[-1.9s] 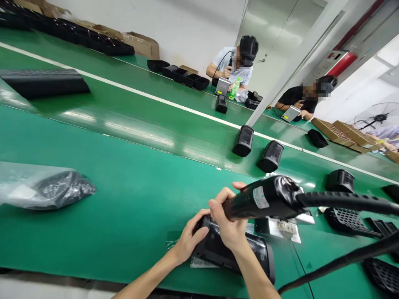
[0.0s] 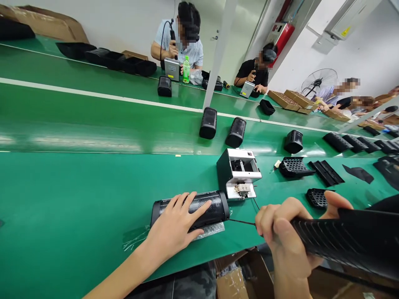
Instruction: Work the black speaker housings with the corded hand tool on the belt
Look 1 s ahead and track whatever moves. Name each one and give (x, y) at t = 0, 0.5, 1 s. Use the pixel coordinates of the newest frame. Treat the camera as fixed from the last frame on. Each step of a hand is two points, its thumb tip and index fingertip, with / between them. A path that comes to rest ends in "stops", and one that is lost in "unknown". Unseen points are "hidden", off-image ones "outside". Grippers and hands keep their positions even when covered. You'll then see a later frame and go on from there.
black corded electric screwdriver: (349, 239) (342, 201) (338, 178)

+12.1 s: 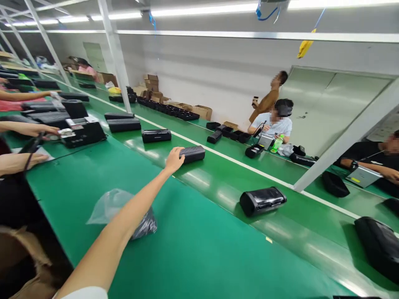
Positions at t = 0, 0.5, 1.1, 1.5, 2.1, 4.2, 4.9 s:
black speaker housing: (189, 155) (190, 156) (205, 167) (257, 271) outside outside outside
left hand: (189, 153)/(186, 147) (194, 146)/(192, 142) (211, 163)/(202, 157) (234, 263)/(262, 249) outside outside outside

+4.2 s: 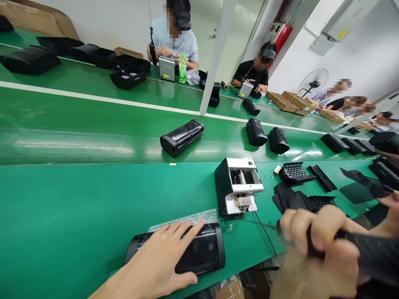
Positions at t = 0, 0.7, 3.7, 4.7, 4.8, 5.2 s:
black corded electric screwdriver: hidden (305, 237) (196, 195) (347, 259) (374, 268) (341, 189)
black speaker housing: (176, 251) (177, 256) (178, 260) (173, 256) (177, 254) (179, 253)
left hand: (189, 280)/(203, 225) (143, 251)/(157, 232) (144, 241)/(161, 228) (142, 237)/(155, 230) stops

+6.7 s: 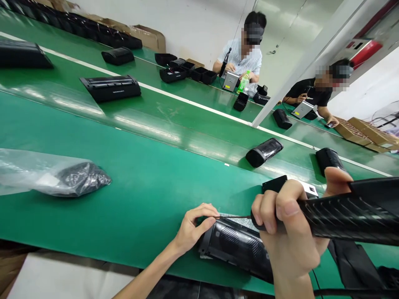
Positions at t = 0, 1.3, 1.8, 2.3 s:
black corded electric screwdriver: (349, 214) hidden hidden outside
black speaker housing: (238, 248) (254, 238) (242, 238) (232, 238)
left hand: (216, 219)/(219, 222) (258, 219)/(254, 209) unknown

